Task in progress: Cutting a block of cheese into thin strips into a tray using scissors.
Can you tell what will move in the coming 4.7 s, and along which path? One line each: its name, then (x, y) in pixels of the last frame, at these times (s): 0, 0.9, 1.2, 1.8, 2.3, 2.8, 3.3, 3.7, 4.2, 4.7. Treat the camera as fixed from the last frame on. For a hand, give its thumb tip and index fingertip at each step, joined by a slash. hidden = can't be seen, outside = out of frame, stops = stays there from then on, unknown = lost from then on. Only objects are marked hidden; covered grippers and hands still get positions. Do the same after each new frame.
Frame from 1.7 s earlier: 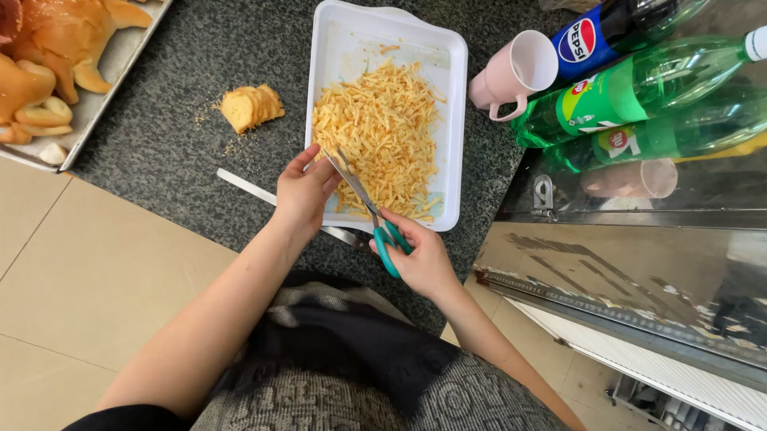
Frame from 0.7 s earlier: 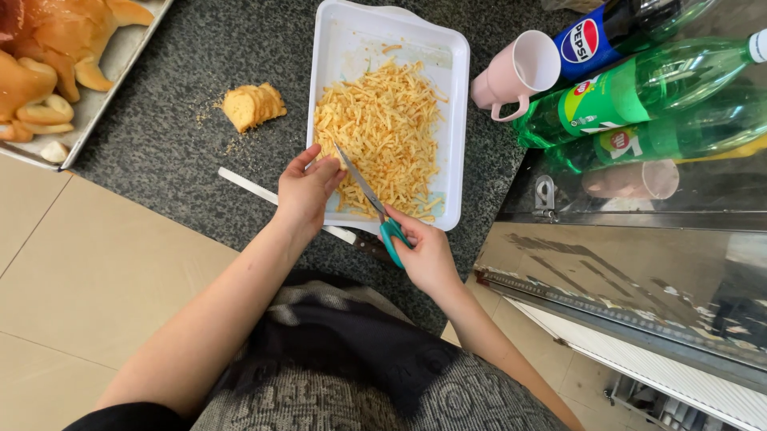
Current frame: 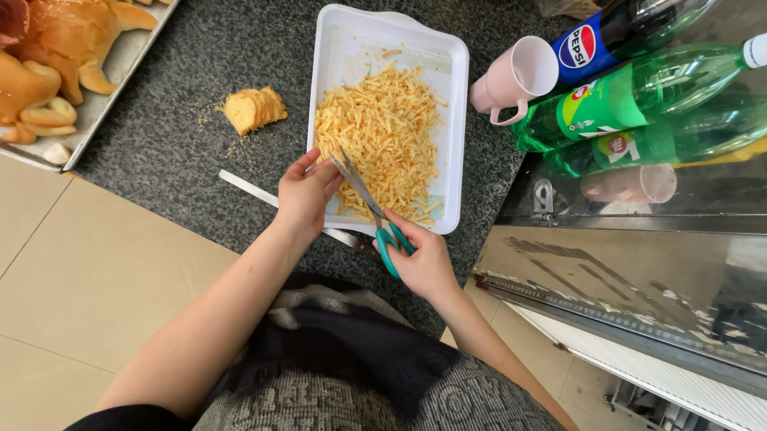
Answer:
teal-handled scissors: (375, 212) (380, 215) (375, 215) (379, 215) (381, 216) (468, 211) (456, 209) (452, 209) (448, 208) (444, 207)
left hand: (334, 162)/(324, 150) (330, 161)/(319, 152) (330, 159)/(319, 151) (330, 161)/(316, 151) (328, 164)/(314, 152) (327, 205)/(334, 174) (330, 230)/(333, 186) (329, 234)/(336, 190) (328, 233)/(333, 189) (323, 230)/(327, 190)
right hand: (378, 243)/(386, 209) (390, 239)/(386, 208) (385, 243)/(386, 208) (389, 241)/(386, 207) (392, 242)/(390, 210) (456, 236)/(481, 213) (448, 232)/(473, 208) (444, 235)/(466, 208) stops

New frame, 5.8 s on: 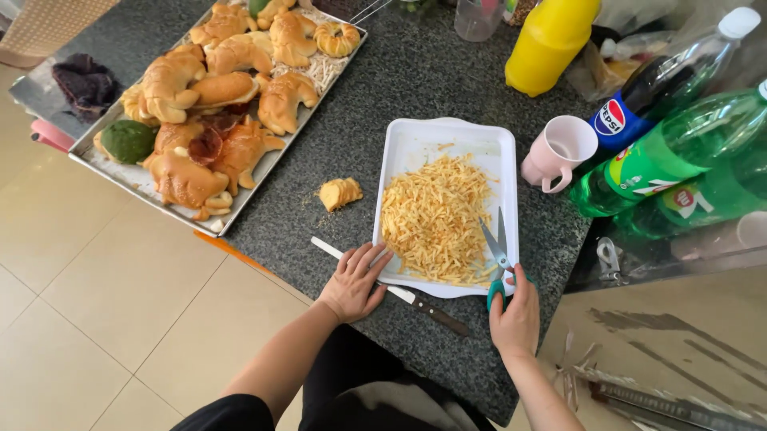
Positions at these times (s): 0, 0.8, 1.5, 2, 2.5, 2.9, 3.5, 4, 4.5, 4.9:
teal-handled scissors: (501, 261) (494, 265) (488, 264) (490, 265) (435, 284) (421, 285) (419, 288) stops
round yellow cheese slice: (330, 195) (330, 195) (313, 201) (286, 210) (368, 232) (378, 242) (374, 238) stops
left hand: (383, 288)/(389, 252) (356, 260)/(340, 234) (323, 215)/(307, 182) (286, 218)/(261, 200) (364, 229)/(358, 217) (379, 233)/(370, 221) stops
right hand: (498, 293)/(519, 266) (493, 292)/(510, 266) (488, 295)/(508, 267) (488, 294)/(508, 268) (436, 310)/(443, 279) (423, 319)/(431, 285) (423, 318)/(427, 288) stops

